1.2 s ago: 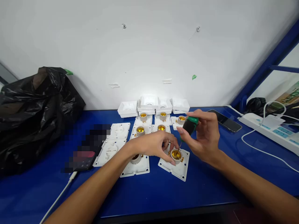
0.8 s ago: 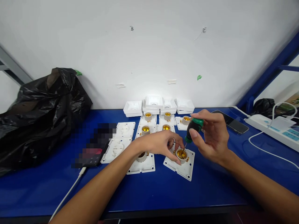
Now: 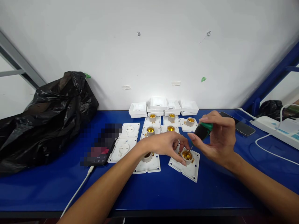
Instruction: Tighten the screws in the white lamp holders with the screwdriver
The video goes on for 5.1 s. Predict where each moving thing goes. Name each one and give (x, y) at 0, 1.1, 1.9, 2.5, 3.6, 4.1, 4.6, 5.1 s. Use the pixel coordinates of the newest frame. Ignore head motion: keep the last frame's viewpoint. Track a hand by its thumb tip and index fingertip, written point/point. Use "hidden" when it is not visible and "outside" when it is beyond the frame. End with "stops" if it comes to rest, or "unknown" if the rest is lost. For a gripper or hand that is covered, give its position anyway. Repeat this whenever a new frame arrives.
right hand: (190, 135)/(202, 121) (191, 133)/(204, 120) (190, 135)/(200, 122) (191, 134)/(195, 118) (194, 135)/(199, 122) (194, 134)/(203, 123) (196, 130)/(197, 119) (194, 132)/(193, 121)

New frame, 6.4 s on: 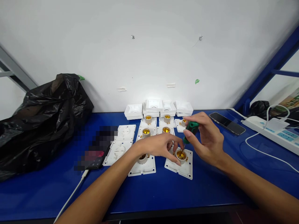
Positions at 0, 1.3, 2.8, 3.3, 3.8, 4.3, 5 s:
right hand: (185, 133)/(186, 118) (191, 130)/(185, 121) (184, 136)/(190, 121) (186, 134)/(190, 120) stops

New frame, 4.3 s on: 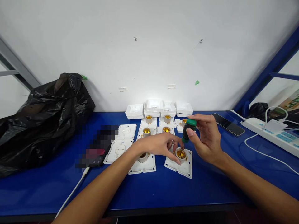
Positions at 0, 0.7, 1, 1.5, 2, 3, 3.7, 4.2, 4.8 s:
green and black screwdriver: (188, 133) (188, 132) (188, 132) (188, 132) (189, 132) (189, 133) (185, 132) (196, 115) (194, 120)
white lamp holder with brass socket: (180, 161) (180, 162) (180, 162) (180, 161) (180, 161) (180, 162) (179, 161) (180, 162) (187, 165)
left hand: (182, 168)/(180, 153) (183, 168)/(181, 153) (184, 168)/(181, 153) (185, 167)/(181, 153) (183, 168)/(182, 153) (184, 168)/(182, 153) (185, 168)/(181, 153) (186, 172)/(184, 154) (190, 169)/(199, 160)
right hand: (186, 132)/(190, 118) (185, 132)/(189, 118) (186, 132)/(189, 119) (186, 131)/(190, 118) (187, 131)/(190, 118) (184, 132)/(186, 120) (183, 135)/(183, 119) (198, 104)/(200, 101) (194, 111)/(195, 107)

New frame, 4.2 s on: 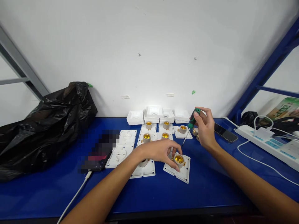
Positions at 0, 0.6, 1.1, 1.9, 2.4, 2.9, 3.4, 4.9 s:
green and black screwdriver: (192, 122) (191, 127) (191, 126) (194, 123) (195, 120) (196, 120) (196, 121) (198, 118)
white lamp holder with brass socket: (178, 166) (184, 169) (189, 161) (191, 152) (189, 146) (187, 142) stops
white square base plate: (120, 156) (120, 156) (120, 156) (120, 156) (120, 156) (120, 156) (124, 158) (188, 165)
left hand: (184, 176)/(182, 159) (187, 172)/(195, 165) (190, 162)/(198, 158) (185, 151)/(196, 148) (181, 149)/(190, 141) (146, 132)/(148, 134) (134, 143)/(131, 149) (185, 153)/(187, 155)
right hand: (194, 113)/(195, 110) (190, 118)/(192, 114) (190, 119)/(191, 115) (192, 117)/(194, 112) (196, 114)/(200, 108) (199, 114)/(201, 108) (196, 116)/(198, 109) (197, 114)/(202, 107)

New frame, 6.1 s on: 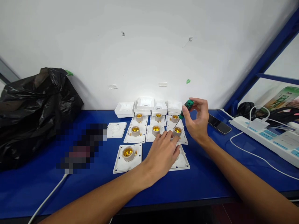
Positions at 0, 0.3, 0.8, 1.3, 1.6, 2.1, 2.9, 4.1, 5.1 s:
green and black screwdriver: (184, 112) (188, 112) (183, 116) (183, 116) (191, 116) (195, 113) (203, 107) (200, 109) (186, 123)
white square base plate: (179, 159) (183, 164) (183, 165) (175, 159) (176, 160) (179, 167) (179, 163) (179, 163) (176, 167)
round ceramic brass socket: hidden hidden hidden hidden (192, 130) (192, 130) (194, 130) (197, 140) (192, 152)
left hand: (178, 145)/(178, 143) (189, 154)/(189, 156) (188, 154)/(189, 156) (176, 152)/(174, 151) (177, 154)/(172, 154) (179, 157)/(178, 161) (179, 155)/(178, 157) (179, 155)/(178, 157) (181, 159)/(177, 159)
right hand: (183, 108)/(188, 100) (190, 106)/(195, 98) (182, 110)/(185, 102) (181, 112)/(182, 104) (190, 110)/(192, 101) (195, 105)/(198, 98) (201, 101)/(205, 95) (196, 104)/(199, 98) (178, 118)/(180, 115)

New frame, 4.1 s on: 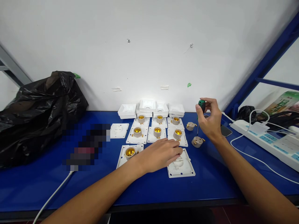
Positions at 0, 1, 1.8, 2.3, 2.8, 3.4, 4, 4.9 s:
green and black screwdriver: (200, 112) (187, 125) (190, 121) stops
white square base plate: (180, 163) (177, 167) (178, 169) (178, 169) (178, 169) (170, 166) stops
round ceramic brass socket: (198, 142) (193, 154) (197, 156) (180, 148) (178, 163) (170, 158) (170, 155) (171, 158)
left hand: (180, 156)/(178, 158) (181, 159)/(178, 160) (198, 163)/(199, 157) (191, 155)/(187, 140) (181, 173)/(188, 158) (179, 169)/(172, 160) (173, 167)/(179, 157) (172, 170)/(178, 159)
right hand: (197, 107)/(199, 101) (179, 120)/(181, 117) (185, 114)/(187, 112) (186, 113)/(188, 111) (184, 114)/(187, 111) stops

